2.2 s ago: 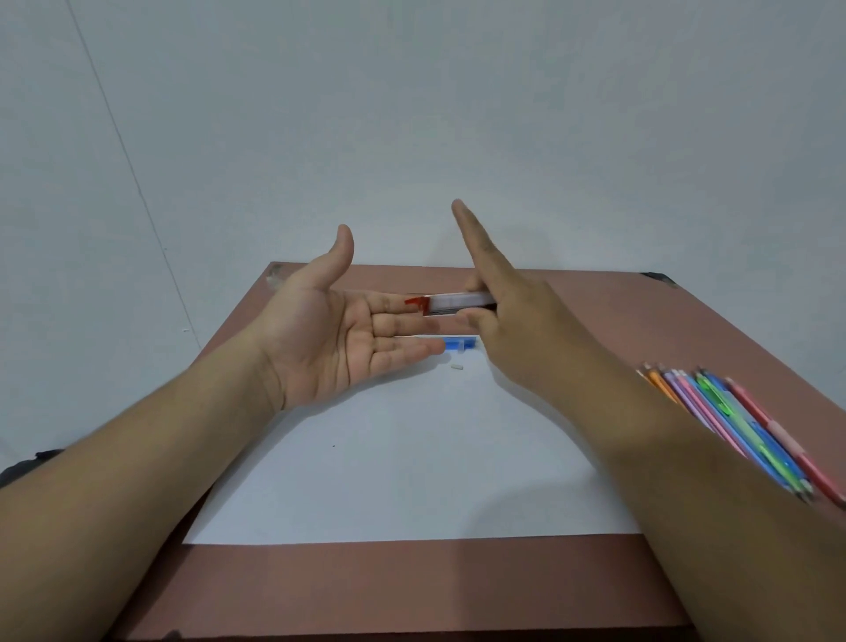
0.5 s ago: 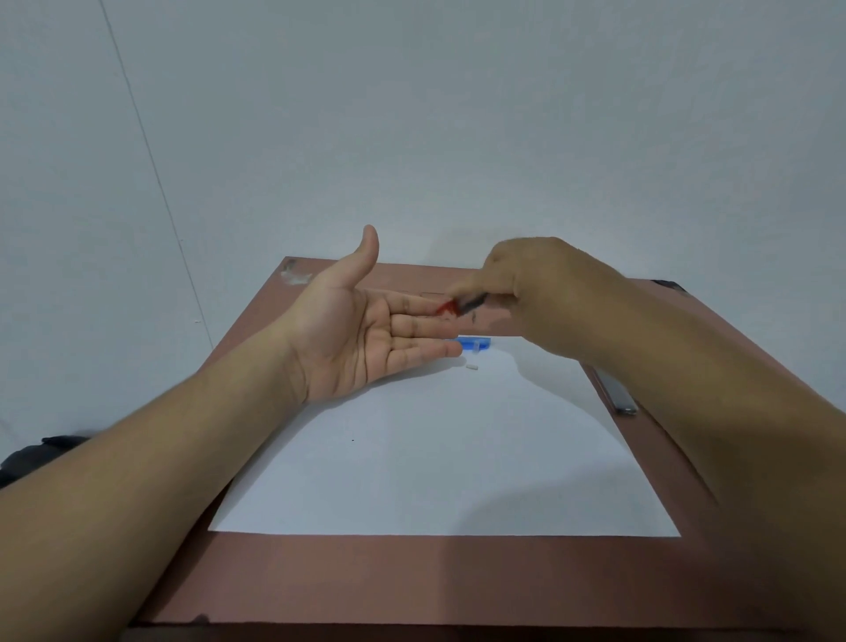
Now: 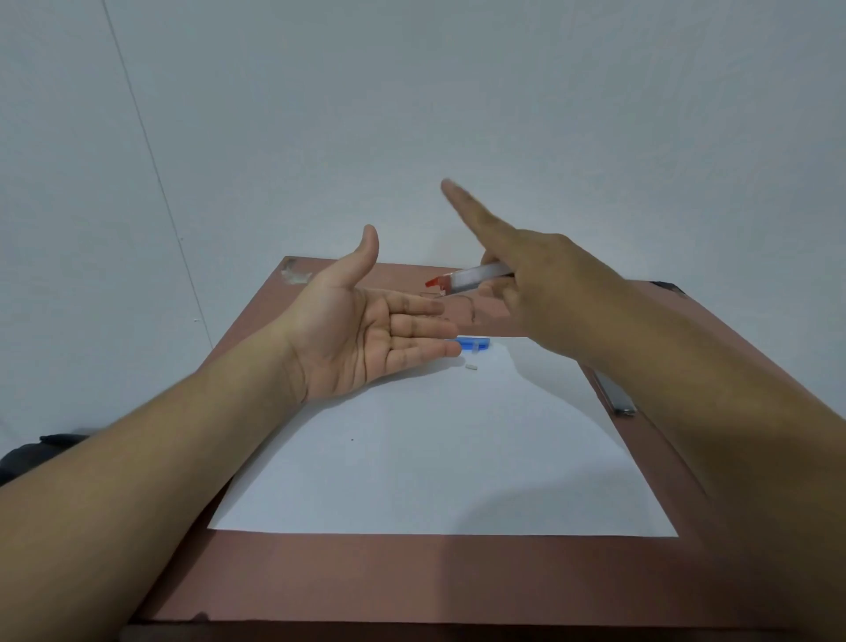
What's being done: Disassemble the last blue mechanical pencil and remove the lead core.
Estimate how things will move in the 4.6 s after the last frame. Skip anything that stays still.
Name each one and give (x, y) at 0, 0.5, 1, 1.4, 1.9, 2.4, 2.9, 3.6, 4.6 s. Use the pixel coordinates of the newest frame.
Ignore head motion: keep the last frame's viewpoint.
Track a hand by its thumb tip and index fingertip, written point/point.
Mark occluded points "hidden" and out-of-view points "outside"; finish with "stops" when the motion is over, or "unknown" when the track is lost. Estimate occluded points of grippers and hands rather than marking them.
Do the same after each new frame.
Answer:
clear lead refill case with red cap: (476, 275) (473, 280) (466, 291) (466, 295) (467, 297) (471, 295) (487, 296) (485, 296) (500, 301)
thin pencil lead: hidden hidden hidden hidden hidden (432, 294) (426, 287) (444, 286) (432, 262)
left hand: (376, 224)/(442, 316) (421, 300)/(423, 307) (426, 302)/(427, 305) (420, 302)/(421, 307) (426, 302)/(428, 309) (410, 292)/(416, 309) (377, 271)/(382, 289) (418, 282)/(417, 300) (379, 256)/(388, 268)
right hand: (500, 281)/(426, 197) (495, 283)/(453, 261) (485, 293)/(443, 271) (482, 296)/(444, 274) (480, 301)/(447, 277) (491, 301)/(452, 274) (501, 303)/(468, 276) (491, 303)/(467, 268) (484, 302)/(508, 248)

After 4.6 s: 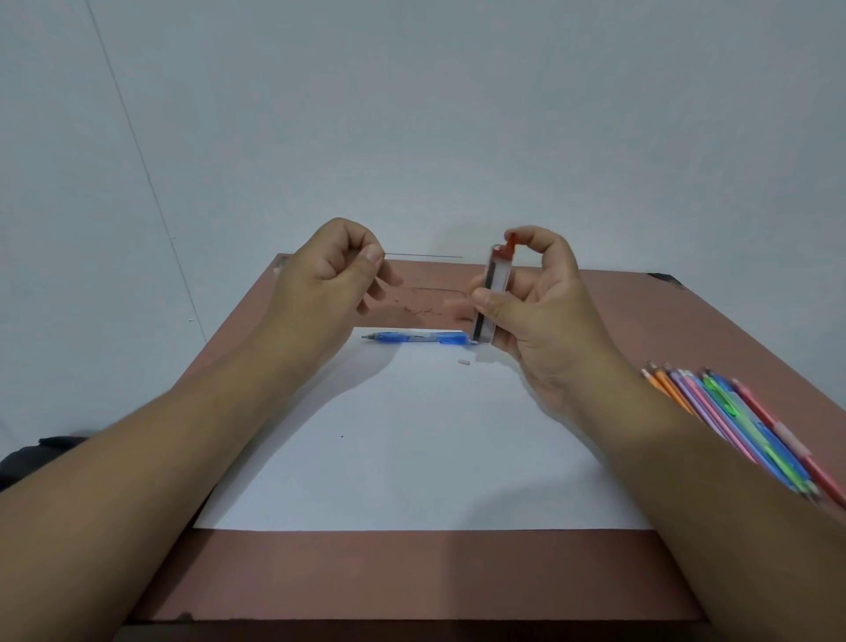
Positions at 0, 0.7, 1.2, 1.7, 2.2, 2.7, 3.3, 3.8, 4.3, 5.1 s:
clear lead refill case with red cap: (492, 294) (478, 315) (456, 391) stops
thin pencil lead: (422, 255) (416, 250) (430, 274) (443, 293) (469, 281) (482, 274) (453, 284) (448, 290) (454, 291) (457, 283)
blue mechanical pencil: (419, 338) (419, 338) (419, 338) (419, 338) (432, 334) (415, 292) (414, 300) (416, 300) (420, 302) (424, 301)
left hand: (368, 251)/(377, 262) (362, 247)/(371, 260) (382, 259)/(386, 274) (423, 281)/(425, 292) (420, 327)/(425, 320) (397, 304)/(395, 311) (408, 306)/(408, 298) (407, 306)/(412, 299) (409, 310)/(415, 300) (415, 311)/(419, 302)
right hand: (475, 296)/(498, 240) (467, 321)/(459, 264) (434, 356)/(427, 358) (462, 302)/(453, 302) (476, 295)/(469, 291) (486, 282)/(485, 275) (474, 289)/(477, 284) (465, 296)/(465, 290) (467, 294)/(467, 286) (470, 287)/(474, 280)

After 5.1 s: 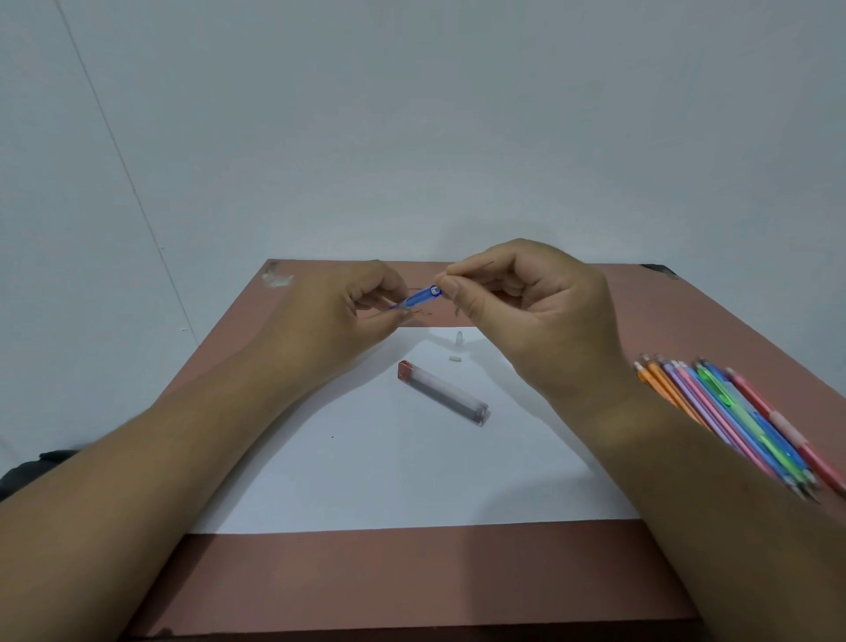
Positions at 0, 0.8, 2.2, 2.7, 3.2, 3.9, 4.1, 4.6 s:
tiny white pencil eraser: (455, 359) (455, 359) (442, 293) (446, 294) (453, 298) (461, 294) stops
left hand: (401, 312)/(405, 303) (403, 314)/(407, 305) (389, 314)/(397, 305) (390, 311)/(398, 306) (392, 306)/(393, 300) (383, 311)/(391, 304) stops
right hand: (451, 286)/(454, 278) (448, 291)/(445, 267) (458, 295)/(447, 278) (467, 294)/(450, 273) (476, 293)/(457, 272) (479, 291)/(469, 269) (477, 286)/(471, 260) (481, 291)/(468, 270)

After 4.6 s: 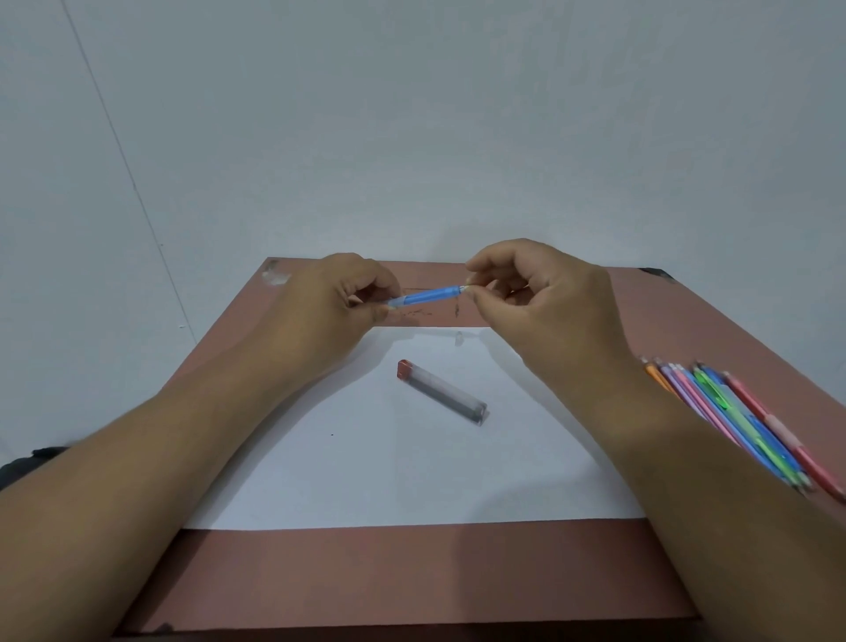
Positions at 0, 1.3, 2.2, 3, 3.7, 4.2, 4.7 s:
blue mechanical pencil: (404, 299) (397, 305) (405, 295) (506, 277) (497, 282) stops
tiny white pencil eraser: (465, 289) (449, 300) hidden hidden hidden hidden hidden
small clear pencil cap: (459, 338) (457, 337) (458, 283) (561, 223) (549, 237) stops
left hand: (383, 309)/(393, 301) (376, 313)/(377, 308) (391, 312)/(388, 304) (436, 341)/(444, 299) (399, 331)/(427, 328) (403, 338)/(435, 331) (397, 341)/(433, 336)
right hand: (482, 292)/(470, 271) (464, 329)/(456, 331) (462, 288)/(459, 278) (541, 220)/(517, 225) (543, 235)/(530, 257) stops

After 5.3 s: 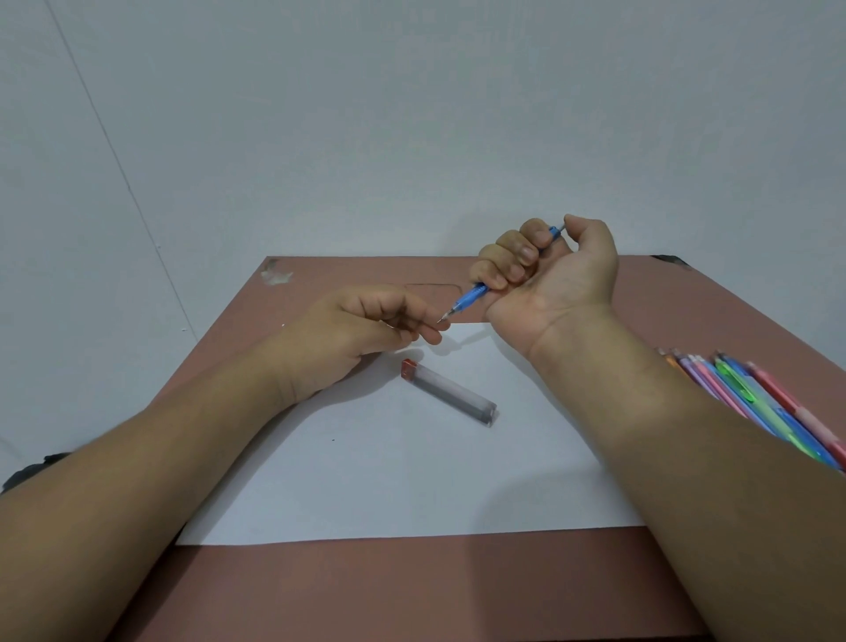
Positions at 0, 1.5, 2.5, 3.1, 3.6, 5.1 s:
blue mechanical pencil: (502, 271) (502, 273) (501, 290) (497, 290) (497, 285) (521, 278)
small clear pencil cap: (563, 228) (562, 227) hidden hidden hidden (534, 203)
left hand: (404, 337)/(443, 327) (405, 343)/(436, 329) (400, 337)/(430, 327) (430, 344)/(436, 317) (435, 330)/(439, 309) (410, 325)/(411, 348)
right hand: (555, 224)/(543, 249) (553, 225)/(543, 252) (539, 242)/(537, 259) (538, 245)/(536, 261) (537, 244)/(534, 257) (519, 234)/(511, 247)

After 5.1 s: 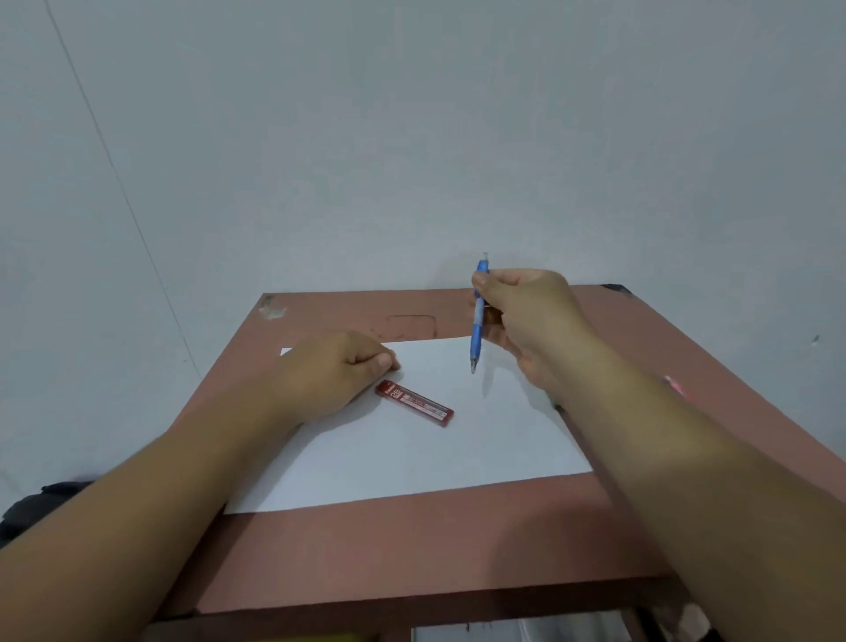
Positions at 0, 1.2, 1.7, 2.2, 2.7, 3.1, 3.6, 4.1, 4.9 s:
blue mechanical pencil: (478, 314) (692, 393) hidden hidden hidden hidden hidden hidden hidden
bunch of colorful mechanical pencils: (674, 387) (674, 387) (653, 412) (629, 388) (625, 381) (624, 381) (618, 385) (616, 380) (484, 350)
left hand: (390, 354)/(392, 373) (684, 446)/(658, 396) (580, 410)/(568, 362) (559, 418)/(553, 368) (564, 419)/(562, 369) (564, 422)/(563, 372) (559, 416)/(560, 368) (560, 416)/(561, 365) (421, 401)/(416, 354)
right hand: (475, 279)/(469, 290) (710, 393)/(698, 387) (617, 419)/(697, 330) (625, 405)/(630, 380) (635, 409)/(638, 391) (636, 419)/(641, 397) (637, 421)/(633, 395) (632, 420)/(638, 400) (501, 389)/(498, 369)

